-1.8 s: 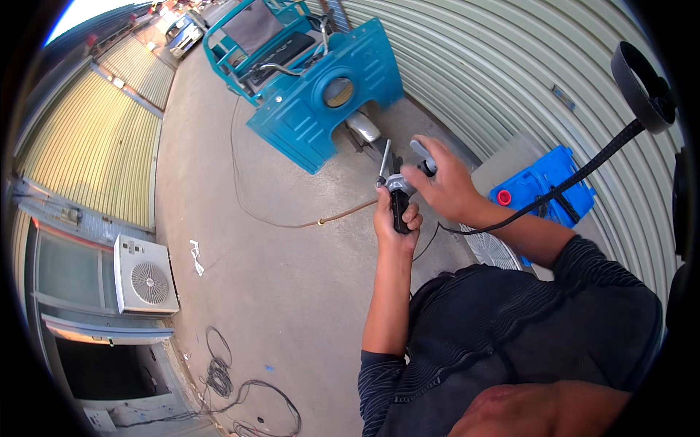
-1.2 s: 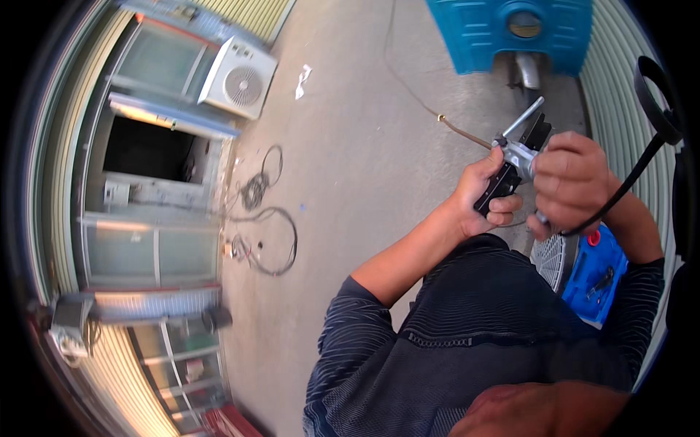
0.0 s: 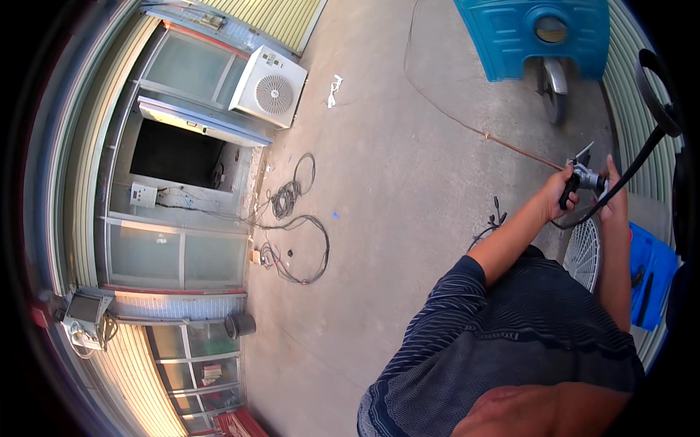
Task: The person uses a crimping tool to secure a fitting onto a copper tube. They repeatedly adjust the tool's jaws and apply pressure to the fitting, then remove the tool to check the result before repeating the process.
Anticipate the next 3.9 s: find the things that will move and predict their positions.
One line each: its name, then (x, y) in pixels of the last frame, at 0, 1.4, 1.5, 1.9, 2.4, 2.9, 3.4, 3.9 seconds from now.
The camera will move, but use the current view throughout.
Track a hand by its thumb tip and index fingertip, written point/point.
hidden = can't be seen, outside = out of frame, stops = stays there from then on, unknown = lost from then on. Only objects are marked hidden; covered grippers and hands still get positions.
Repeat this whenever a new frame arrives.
silver flaring tool yoke with T-handle: (587, 178) (597, 198) (597, 206) (547, 215) (559, 191) (561, 206) (560, 191) (554, 192)
black flaring clamp bar: (572, 184) (586, 202) (587, 209) (535, 220) (544, 193) (545, 207) (544, 196) (538, 196)
long copper tube: (448, 116) (457, 112) (458, 113) (430, 118) (416, 115) (425, 116) (413, 114) (414, 114)
brass flare nut: (487, 135) (494, 137) (496, 140) (458, 148) (450, 139) (457, 144) (445, 136) (443, 137)
left hand: (568, 162)/(575, 178) (583, 173)/(595, 201) (584, 181)/(591, 207) (533, 187)/(548, 213) (540, 163)/(552, 192) (545, 177)/(553, 205) (542, 164)/(552, 191) (536, 165)/(547, 190)
right hand: (610, 158)/(601, 171) (609, 190)/(600, 196) (607, 204)/(602, 205) (573, 225)/(559, 225) (582, 193)/(575, 203) (575, 221)/(573, 205) (581, 196)/(576, 203) (582, 196)/(576, 180)

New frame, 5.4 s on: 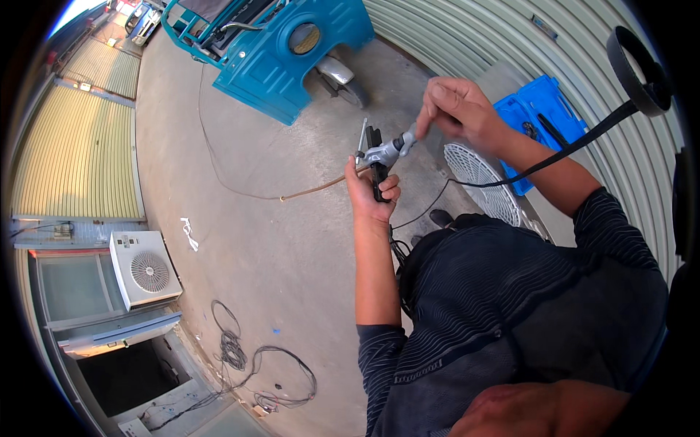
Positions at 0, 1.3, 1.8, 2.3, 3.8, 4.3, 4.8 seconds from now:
silver flaring tool yoke with T-handle: (385, 153) (385, 69) (381, 91) (381, 95) (424, 220) (416, 283) (423, 184)
black flaring clamp bar: (377, 169) (377, 95) (370, 118) (374, 120) (402, 240) (399, 280) (403, 205)
long copper tube: (249, 196) (240, 212) (232, 219) (228, 221) (234, 207) (241, 190) (231, 222)
brass flare nut: (282, 198) (262, 199) (255, 210) (250, 213) (264, 221) (267, 211) (259, 225)
left hand: (350, 155)/(384, 157) (343, 80)/(376, 71) (350, 107)/(379, 99) (353, 108)/(378, 103) (397, 222)/(409, 233) (386, 273)/(412, 276) (388, 191)/(406, 197)
right hand: (430, 102)/(431, 120) (437, 65)/(466, 76) (426, 94)/(405, 64) (394, 42)/(413, 51) (389, 242)/(394, 218) (387, 300)/(380, 275) (378, 205)/(389, 182)

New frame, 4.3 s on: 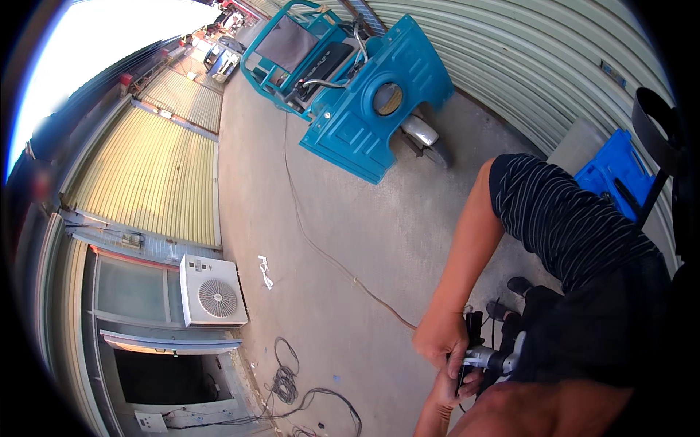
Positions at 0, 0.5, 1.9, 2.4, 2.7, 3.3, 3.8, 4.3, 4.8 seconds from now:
silver flaring tool yoke with T-handle: (483, 357) (501, 265) hidden (504, 256) (507, 259) (510, 254) (513, 251) (501, 246) (534, 159)
black flaring clamp bar: (468, 352) (482, 280) (484, 292) (490, 268) (496, 272) (499, 269) (499, 274) (494, 259) (439, 306)
long copper tube: (330, 258) (315, 282) (331, 283) (329, 284) (329, 285) (327, 288) (328, 287) (331, 286) (346, 298)
brass flare nut: (354, 280) (343, 288) (356, 289) (353, 289) (353, 290) (351, 292) (352, 292) (353, 290) (351, 300)
left hand: (457, 345)/(481, 349) (469, 266)/(485, 273) (472, 272)/(489, 275) (476, 262)/(494, 268) (481, 264)/(498, 269) (484, 258)/(500, 265) (484, 258)/(500, 264) (482, 249)/(499, 253) (426, 306)/(459, 294)
right hand: (454, 372)/(452, 348) (459, 281)/(471, 259) (450, 292)/(476, 267) (450, 239)/(480, 211) (409, 292)/(447, 288) (451, 254)/(476, 231) (420, 286)/(459, 279) (513, 253)/(517, 229) (537, 170)/(544, 165)

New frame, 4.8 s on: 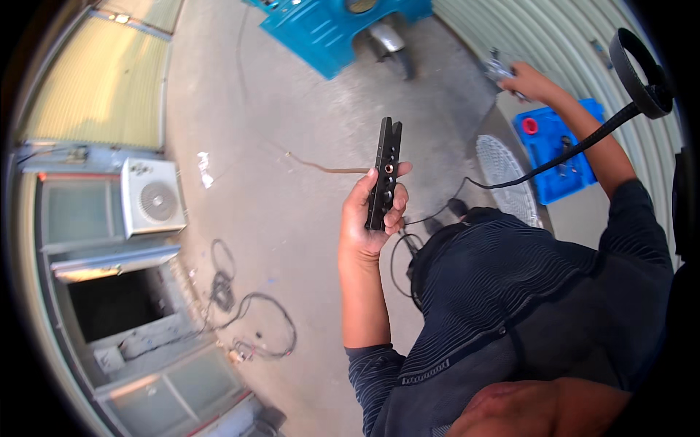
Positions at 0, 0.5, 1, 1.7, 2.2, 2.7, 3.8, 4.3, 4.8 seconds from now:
silver flaring tool yoke with T-handle: (501, 73) (559, 137) (560, 138) (565, 136) (565, 136) (565, 136) hidden hidden hidden
black flaring clamp bar: (384, 173) (296, 181) (347, 180) (429, 178) (426, 169) (423, 173) (555, 119) hidden hidden
long copper tube: (282, 150) (275, 108) (299, 104) (306, 109) (314, 98) (332, 88) (249, 111) (233, 139) (222, 157)
brass flare nut: (288, 153) (301, 142) (315, 129) (330, 127) (336, 119) (351, 106) (253, 120) (235, 140) (222, 157)
left hand: (369, 168)/(406, 164) (271, 188)/(322, 181) (354, 199)/(365, 190) (429, 195)/(428, 187) (413, 174)/(414, 168) (414, 202)/(412, 178) (221, 122)/(223, 112) (107, 157)/(114, 137) (92, 205)/(99, 191)
right hand: (501, 84)/(509, 83) (557, 144)/(564, 137) (568, 151)/(576, 135) (428, 188)/(421, 195) (419, 177)/(412, 190) (422, 198)/(415, 199) (559, 134)/(551, 128) unknown

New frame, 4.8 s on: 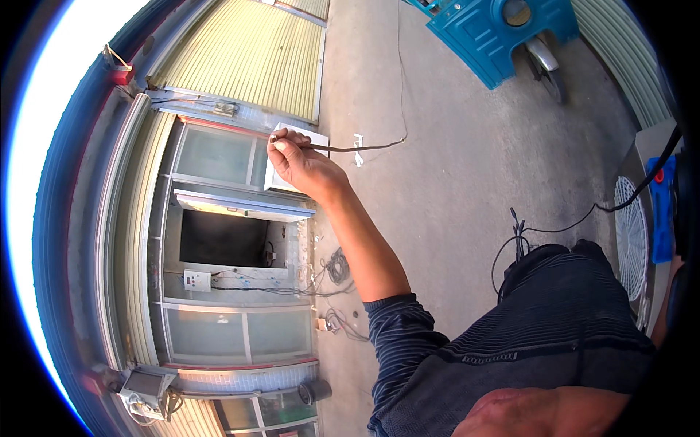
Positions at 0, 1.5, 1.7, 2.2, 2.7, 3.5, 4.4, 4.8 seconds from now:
long copper tube: (404, 139) (370, 157) (356, 170) (350, 187) (352, 184) (356, 191) (352, 169) (343, 199)
brass flare nut: (404, 139) (396, 169) (375, 194) (360, 232) (355, 234) (354, 251) hidden hidden
left hand: (272, 147)/(281, 138) (311, 211)/(313, 210) (329, 232)/(327, 230) (361, 232)/(348, 232) (367, 222)/(368, 222) (367, 233)/(363, 236) (281, 272)/(293, 263) (228, 328)/(245, 320)

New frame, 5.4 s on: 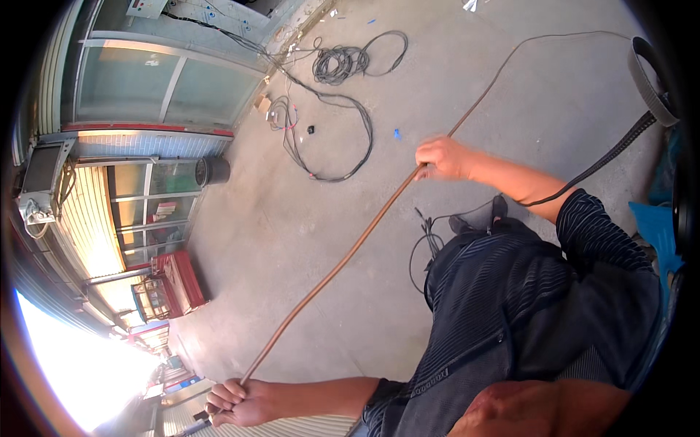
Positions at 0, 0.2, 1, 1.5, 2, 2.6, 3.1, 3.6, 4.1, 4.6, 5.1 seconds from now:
long copper tube: (413, 174) (399, 177) (363, 204) (337, 301) (330, 301) (387, 152) (419, 128) (455, 135) (462, 149) (490, 101) (454, 74)
brass flare nut: (199, 416) (212, 404) (260, 355) (270, 369) (263, 354) hidden hidden hidden hidden hidden hidden
left hand: (206, 418)/(215, 405) (224, 393)/(231, 376) (256, 355)/(265, 341) (266, 361)/(274, 352) (255, 345)/(264, 341) (251, 271)/(272, 256) (134, 286)/(165, 279) (82, 271)/(105, 270) (154, 310)/(186, 316) (308, 187)/(317, 202) (340, 142)/(341, 159)
right hand: (417, 183)/(430, 166) (407, 185)/(418, 170) (350, 262)/(341, 254) (369, 288)/(364, 285) (370, 288)/(364, 282) (357, 201)/(375, 191) (390, 154)/(409, 154) (445, 165)/(457, 159) (458, 156)/(469, 155) (419, 149)/(415, 137) (459, 63)/(443, 71)

